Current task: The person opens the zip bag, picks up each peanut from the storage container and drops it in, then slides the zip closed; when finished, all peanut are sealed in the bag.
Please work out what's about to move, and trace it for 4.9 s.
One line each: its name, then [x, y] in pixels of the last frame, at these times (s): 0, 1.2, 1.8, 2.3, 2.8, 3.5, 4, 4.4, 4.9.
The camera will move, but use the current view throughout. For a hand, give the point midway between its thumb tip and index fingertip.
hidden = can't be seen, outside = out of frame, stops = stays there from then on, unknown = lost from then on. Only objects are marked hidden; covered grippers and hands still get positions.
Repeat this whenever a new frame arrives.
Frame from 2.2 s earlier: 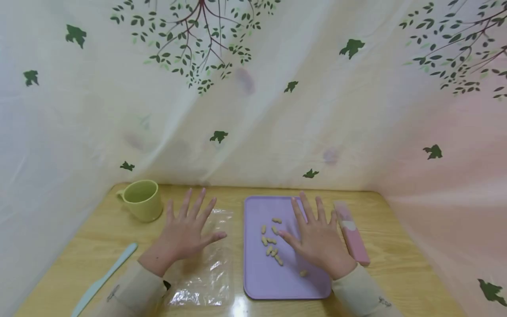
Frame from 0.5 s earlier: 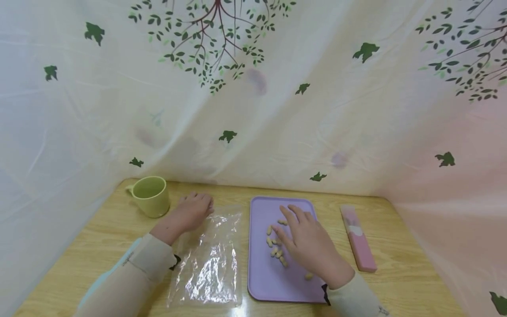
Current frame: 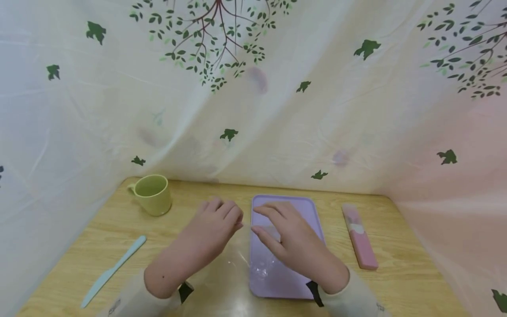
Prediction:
clear plastic zip bag: [234, 264] [242, 270] [246, 269] [254, 281] [255, 289] [263, 293] stops
left hand: [240, 221] [245, 228] [250, 229] [254, 238] [259, 246] [267, 252] [267, 254] [265, 258] [263, 258]
right hand: [255, 220] [254, 236] [256, 233] [262, 246] [266, 250] [270, 247] [269, 257] [270, 253] [269, 251]

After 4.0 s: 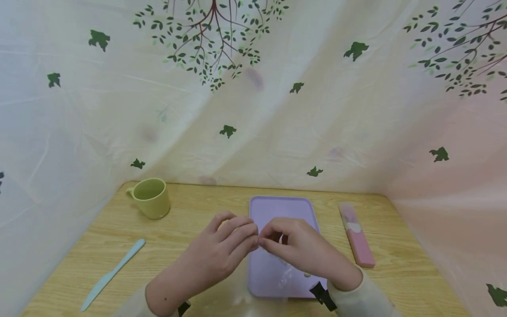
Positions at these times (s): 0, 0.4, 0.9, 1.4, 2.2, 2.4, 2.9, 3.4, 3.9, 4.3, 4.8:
clear plastic zip bag: [253, 275] [255, 272] [255, 272] [262, 269] [258, 260] [251, 257] [222, 236] [222, 245] stops
left hand: [257, 239] [256, 243] [254, 243] [255, 253] [237, 243] [232, 233] [237, 216] [238, 223] [237, 223] [234, 223] [242, 232]
right hand: [260, 242] [261, 239] [261, 238] [271, 225] [291, 208] [291, 208] [273, 225] [267, 233] [265, 234] stops

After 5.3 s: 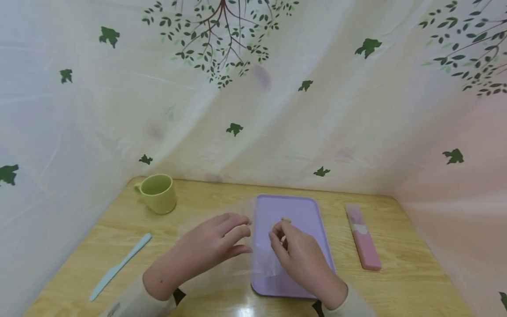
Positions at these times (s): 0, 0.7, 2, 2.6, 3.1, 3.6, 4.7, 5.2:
clear plastic zip bag: [226, 245] [225, 241] [221, 243] [217, 251] [216, 243] [214, 239] [217, 243] [218, 246]
left hand: [251, 242] [250, 248] [250, 239] [249, 238] [246, 236] stops
right hand: [272, 238] [272, 237] [263, 252] [265, 254] [275, 234] [302, 206] [289, 216] [286, 222]

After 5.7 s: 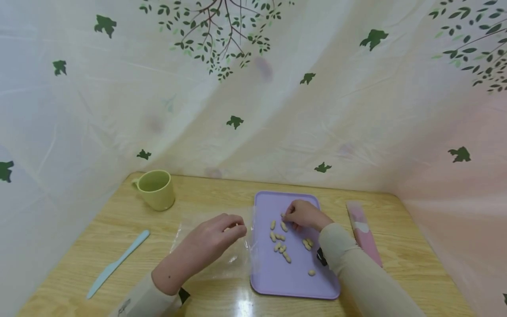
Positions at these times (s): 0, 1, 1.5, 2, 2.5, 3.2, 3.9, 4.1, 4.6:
clear plastic zip bag: [215, 245] [213, 236] [215, 236] [216, 242] [215, 238] [215, 234] [216, 237] stops
peanut in shell: [284, 216] [273, 208] [255, 226] hidden hidden hidden hidden hidden hidden
left hand: [243, 232] [239, 225] [240, 224] [240, 227] [240, 224] [238, 221] [238, 222] stops
right hand: [287, 220] [278, 215] [261, 231] [256, 235] [278, 213] [289, 203] [285, 217] [284, 220] [282, 224]

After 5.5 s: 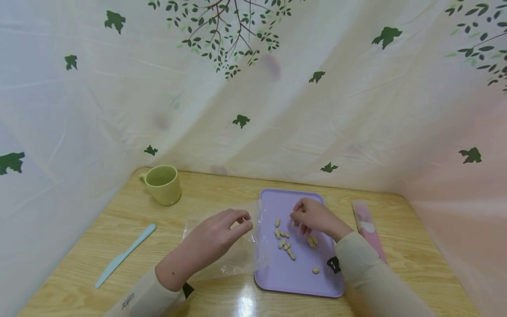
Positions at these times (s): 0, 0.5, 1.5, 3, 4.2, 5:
peanut in shell: [292, 216] [291, 210] [261, 235] hidden hidden hidden
peanut in shell: [277, 223] [277, 223] [277, 223] [277, 223] [275, 225] [282, 209]
right hand: [293, 216] [291, 212] [266, 226] [280, 209] [278, 224] [284, 207]

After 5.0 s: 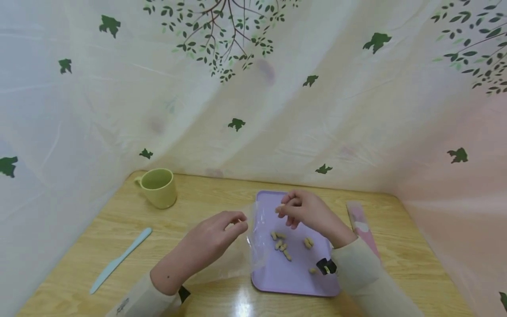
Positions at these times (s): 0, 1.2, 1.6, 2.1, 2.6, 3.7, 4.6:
peanut in shell: [277, 210] [257, 236] hidden hidden hidden hidden hidden
peanut in shell: [280, 236] [280, 236] [280, 236] [280, 236] [280, 236] [281, 234] [276, 221]
right hand: [280, 208] [259, 234] [280, 208] [289, 211] [285, 233] [284, 236] [279, 226]

